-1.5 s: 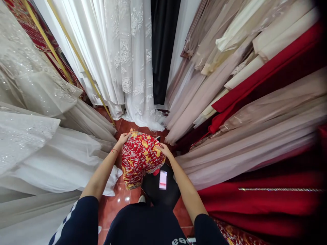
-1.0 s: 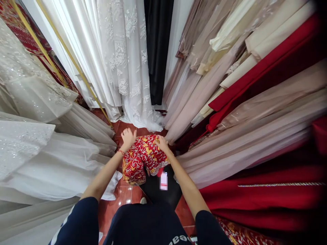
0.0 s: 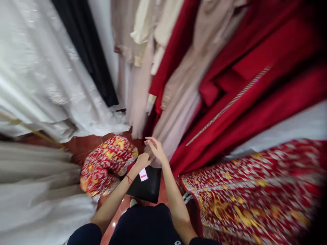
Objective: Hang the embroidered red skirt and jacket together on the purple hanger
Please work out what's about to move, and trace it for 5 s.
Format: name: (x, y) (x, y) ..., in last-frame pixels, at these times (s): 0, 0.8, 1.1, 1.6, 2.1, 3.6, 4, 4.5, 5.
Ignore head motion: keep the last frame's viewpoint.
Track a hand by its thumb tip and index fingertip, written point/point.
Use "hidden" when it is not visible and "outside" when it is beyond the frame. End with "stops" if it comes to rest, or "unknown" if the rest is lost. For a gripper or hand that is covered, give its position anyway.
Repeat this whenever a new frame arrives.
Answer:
embroidered red skirt: (250, 194) outside outside outside outside outside outside outside outside
left hand: (153, 157)/(153, 154) outside outside (305, 147)/(296, 146) outside (303, 150)/(284, 150) (293, 191)/(281, 165) outside outside
right hand: (148, 140)/(145, 138) outside outside outside outside outside outside outside outside

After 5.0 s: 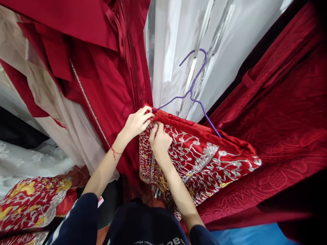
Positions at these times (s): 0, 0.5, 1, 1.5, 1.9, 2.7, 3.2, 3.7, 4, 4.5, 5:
embroidered red skirt: (189, 158) (184, 157) (180, 157) (181, 158) (180, 155) (173, 159) (173, 153) (177, 156) (175, 155) (173, 157) (174, 162)
left hand: (149, 119)/(153, 117) (148, 128)/(150, 127) (150, 126)/(152, 128) (153, 124)/(153, 128) (153, 122)/(153, 126) (134, 125)/(139, 117) (144, 118)/(137, 107) (139, 111)/(139, 111) (134, 111)/(134, 112) (134, 114)/(134, 114) (136, 121)/(134, 119)
right hand: (155, 125)/(157, 123) (151, 129)/(153, 130) (149, 130)/(150, 136) (149, 135)/(151, 141) (148, 152)/(148, 157) (177, 131)/(178, 131) (218, 130)/(227, 130) (234, 137)/(244, 143) (242, 146)/(242, 148) (247, 143)/(250, 142) (247, 149)/(238, 145)

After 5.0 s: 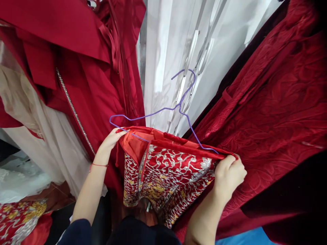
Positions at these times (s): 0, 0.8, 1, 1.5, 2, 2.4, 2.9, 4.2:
embroidered red skirt: (168, 174) (175, 198) (174, 213) outside hidden outside outside hidden
left hand: (129, 131)/(126, 129) (135, 147)/(133, 146) (137, 167)/(137, 154) outside/(127, 213) outside outside/(91, 236) (63, 238)/(87, 224) unknown
right hand: (232, 158)/(224, 154) (225, 178)/(236, 199) (237, 192)/(245, 217) outside unknown

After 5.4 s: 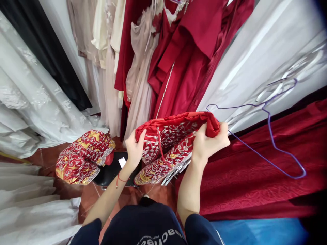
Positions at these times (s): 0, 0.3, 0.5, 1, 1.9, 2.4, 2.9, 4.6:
embroidered red skirt: (169, 146) (160, 147) (164, 139) (165, 134) (92, 142) (96, 152) (98, 152) (94, 154)
left hand: (145, 131)/(145, 133) (164, 112)/(163, 116) (172, 114)/(172, 116) (164, 115)/(161, 112) (35, 102)/(29, 105) (87, 141)/(76, 139) (93, 148)/(83, 144) (77, 151)/(75, 151)
right hand: (207, 125)/(211, 133) (173, 115)/(174, 123) (173, 120)/(168, 122) (188, 125)/(185, 109) (116, 142)/(114, 141) (103, 140)/(104, 141) (105, 144)/(106, 145) (87, 143)/(89, 138)

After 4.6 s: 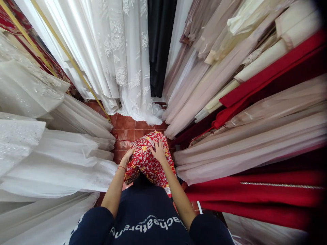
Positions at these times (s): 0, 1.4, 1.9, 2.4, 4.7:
embroidered red skirt: (151, 160) (186, 168) hidden hidden hidden
left hand: (139, 147)/(138, 145) (133, 137)/(135, 131) outside unknown

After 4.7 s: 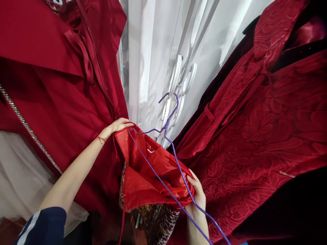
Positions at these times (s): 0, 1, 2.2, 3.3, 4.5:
embroidered red skirt: (153, 180) (176, 210) (193, 222) (170, 208) (145, 187)
purple wire hanger: (166, 131) (166, 131) (159, 126) (168, 129) (167, 130)
left hand: (135, 125)/(132, 128) (154, 147)/(154, 142) (134, 145)/(133, 143) (135, 147)/(132, 150) (130, 140)/(120, 134)
right hand: (188, 176)/(188, 169) (229, 182)/(227, 181) (298, 192)/(294, 183) (236, 171)/(254, 179) (170, 176)/(164, 154)

